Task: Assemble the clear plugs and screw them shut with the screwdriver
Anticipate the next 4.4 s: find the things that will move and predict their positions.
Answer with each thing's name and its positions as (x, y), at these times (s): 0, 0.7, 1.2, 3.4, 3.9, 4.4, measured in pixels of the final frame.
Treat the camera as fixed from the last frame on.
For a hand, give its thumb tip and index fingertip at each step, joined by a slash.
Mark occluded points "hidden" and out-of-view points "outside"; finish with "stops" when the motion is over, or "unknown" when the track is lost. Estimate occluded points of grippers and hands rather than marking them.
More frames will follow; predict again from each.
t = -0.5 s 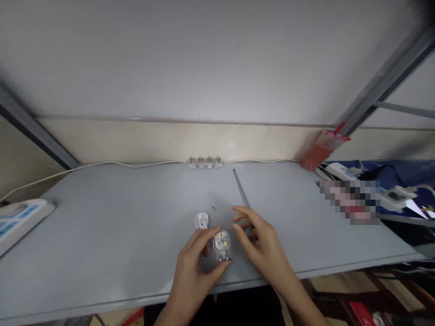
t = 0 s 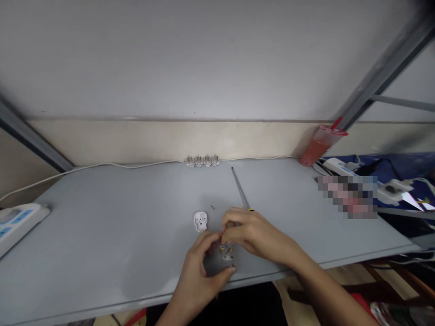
clear plug body: (225, 251) (223, 247) (219, 244) stops
brass plug pin: hidden hidden (229, 212) (217, 222) stops
left hand: (229, 266)/(228, 239) (227, 257)/(225, 231) (223, 254)/(219, 231) (218, 254)/(216, 229) stops
right hand: (228, 238)/(224, 246) (228, 218)/(226, 218) (227, 214)/(226, 213) (362, 186)/(361, 186) (366, 189)/(367, 188) unknown

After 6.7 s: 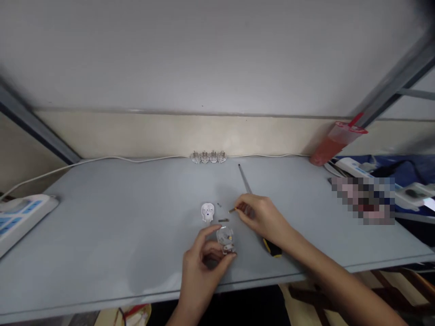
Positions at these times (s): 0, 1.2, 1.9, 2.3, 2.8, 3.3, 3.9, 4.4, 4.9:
clear plug body: (226, 239) (225, 237) (227, 242) (226, 241) (244, 238) (229, 226) (229, 238) (231, 234) (228, 246)
white plug cover: (207, 212) (207, 212) (207, 212) (207, 212) (207, 212) (210, 219) (219, 237) (223, 230) (220, 236)
left hand: (231, 253)/(222, 228) (230, 252)/(219, 226) (231, 255)/(224, 225) (231, 256)/(223, 226) (224, 242)/(216, 208) (210, 232)/(212, 213) (224, 255)/(226, 227) (229, 259)/(219, 226) (225, 246)/(219, 237)
right hand: (239, 213)/(234, 214) (232, 218)/(224, 210) (232, 245)/(226, 247) (239, 243)/(227, 223) (254, 237)/(238, 225) (236, 223)/(228, 217) (225, 240)/(226, 228) (227, 241)/(230, 224) (230, 259)/(230, 235)

